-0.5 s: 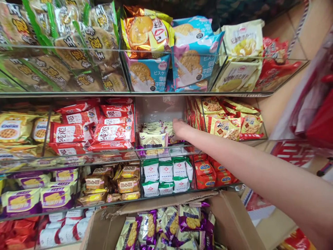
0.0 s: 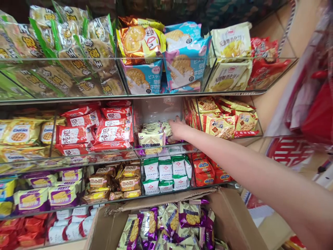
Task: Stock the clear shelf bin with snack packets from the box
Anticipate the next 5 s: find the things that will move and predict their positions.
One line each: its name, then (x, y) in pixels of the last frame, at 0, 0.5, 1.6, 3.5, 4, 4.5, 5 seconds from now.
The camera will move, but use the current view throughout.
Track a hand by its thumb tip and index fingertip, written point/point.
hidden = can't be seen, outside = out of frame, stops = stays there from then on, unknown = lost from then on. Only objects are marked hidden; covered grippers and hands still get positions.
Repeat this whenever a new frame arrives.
purple and cream snack packet: (167, 130) (173, 135) (173, 135) hidden hidden hidden hidden
purple and cream snack packet: hidden hidden (182, 230) (169, 133) (167, 133) (175, 135) (175, 135)
purple and cream snack packet: hidden hidden hidden hidden hidden (184, 228) (188, 221)
right hand: (169, 140)/(169, 122) (192, 236)/(187, 223) (202, 229)/(195, 219) (169, 143)/(166, 124) (169, 144)/(164, 121) (186, 212)/(183, 197) (201, 197)/(204, 212)

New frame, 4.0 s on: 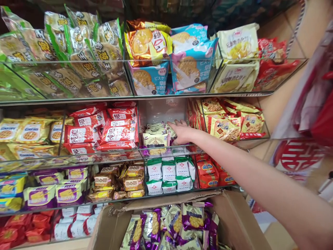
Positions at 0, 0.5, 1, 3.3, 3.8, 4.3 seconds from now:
purple and cream snack packet: (171, 133) (179, 135) (179, 135) hidden hidden hidden
purple and cream snack packet: hidden (188, 230) (192, 223) (175, 135) (174, 135) (176, 135)
right hand: (173, 145)/(168, 122) (190, 213)/(188, 198) (205, 198)/(209, 214) (180, 147)/(171, 127) (176, 148)/(170, 125) (176, 132)/(171, 124)

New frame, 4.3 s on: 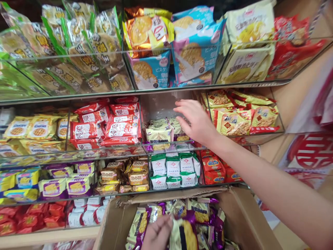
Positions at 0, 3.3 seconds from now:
purple and cream snack packet: (183, 234) (183, 135)
left hand: (169, 211)/(176, 212) (169, 196)/(167, 191)
right hand: (180, 126)/(174, 118) (187, 190)/(186, 203)

